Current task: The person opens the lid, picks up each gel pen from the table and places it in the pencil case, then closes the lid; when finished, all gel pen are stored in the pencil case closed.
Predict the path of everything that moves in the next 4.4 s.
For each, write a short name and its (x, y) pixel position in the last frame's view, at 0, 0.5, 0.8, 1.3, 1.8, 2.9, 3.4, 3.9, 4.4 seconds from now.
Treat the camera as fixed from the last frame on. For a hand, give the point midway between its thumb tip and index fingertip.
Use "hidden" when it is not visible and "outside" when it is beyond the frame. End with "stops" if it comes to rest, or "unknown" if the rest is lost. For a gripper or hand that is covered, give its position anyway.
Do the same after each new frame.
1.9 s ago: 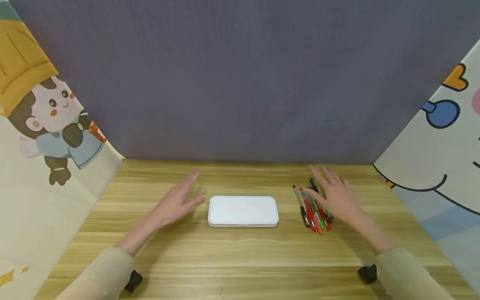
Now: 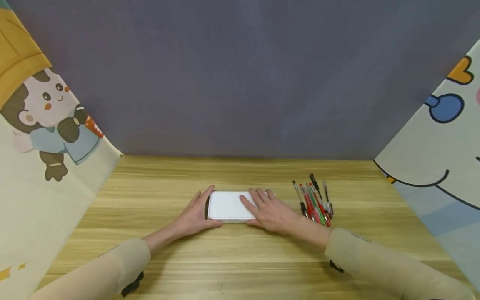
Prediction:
right hand: (246, 211) (246, 210) (246, 209) (250, 188) (255, 167) (290, 166) (324, 175) (329, 186) (330, 196)

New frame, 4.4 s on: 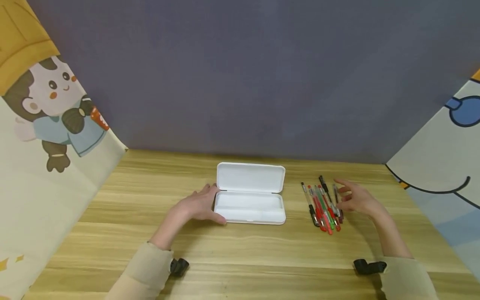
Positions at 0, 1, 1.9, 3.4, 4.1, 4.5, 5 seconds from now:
clear gel pen with maroon cap: (338, 203) (340, 199) (304, 171) (252, 199) stops
right hand: (340, 194) (343, 192) (307, 165) (251, 198) (271, 190) (301, 190) (324, 188)

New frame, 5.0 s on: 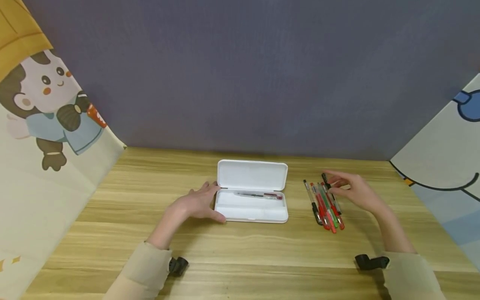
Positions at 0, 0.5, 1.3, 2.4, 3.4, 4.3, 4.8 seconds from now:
black gel pen: (331, 192) (331, 192) (336, 195) (303, 171) (260, 187) (256, 195) (258, 199)
right hand: (330, 182) (332, 187) (339, 191) (306, 169) (258, 187) (263, 191) (295, 182)

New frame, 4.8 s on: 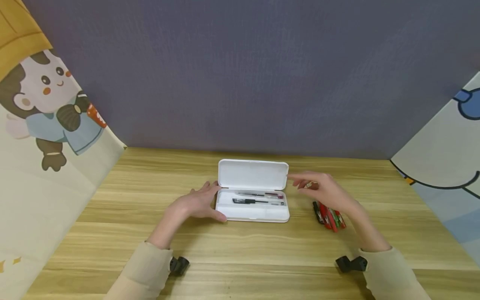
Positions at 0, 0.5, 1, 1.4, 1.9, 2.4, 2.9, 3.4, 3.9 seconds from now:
red gel pen: (337, 212) (337, 212) (337, 212) (336, 206) (337, 204) (330, 186) (294, 167) (261, 180) (258, 191)
right hand: (296, 185) (325, 186) (330, 191) (328, 194) (330, 191) (326, 171) (292, 157) (253, 175) (251, 190)

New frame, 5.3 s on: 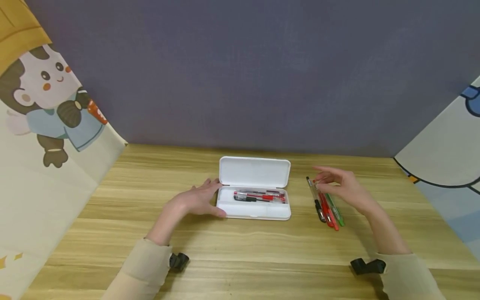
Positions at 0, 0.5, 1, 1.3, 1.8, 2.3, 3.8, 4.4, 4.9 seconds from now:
green gel pen: (334, 206) (334, 206) (333, 206) (333, 206) (333, 206) (334, 199) (267, 177) (261, 190) (260, 194)
right hand: (317, 177) (329, 185) (329, 194) (329, 195) (328, 196) (328, 187) (261, 173) (258, 186) (272, 181)

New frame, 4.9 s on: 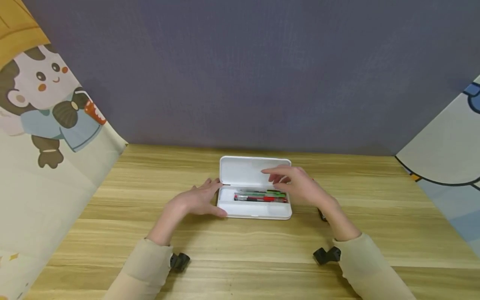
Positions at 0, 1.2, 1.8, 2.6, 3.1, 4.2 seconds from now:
pink gel pen: (327, 207) (327, 207) (324, 207) (323, 196) (312, 172) (259, 179)
right hand: (270, 180) (321, 194) (322, 198) (323, 183) (315, 160) (252, 176)

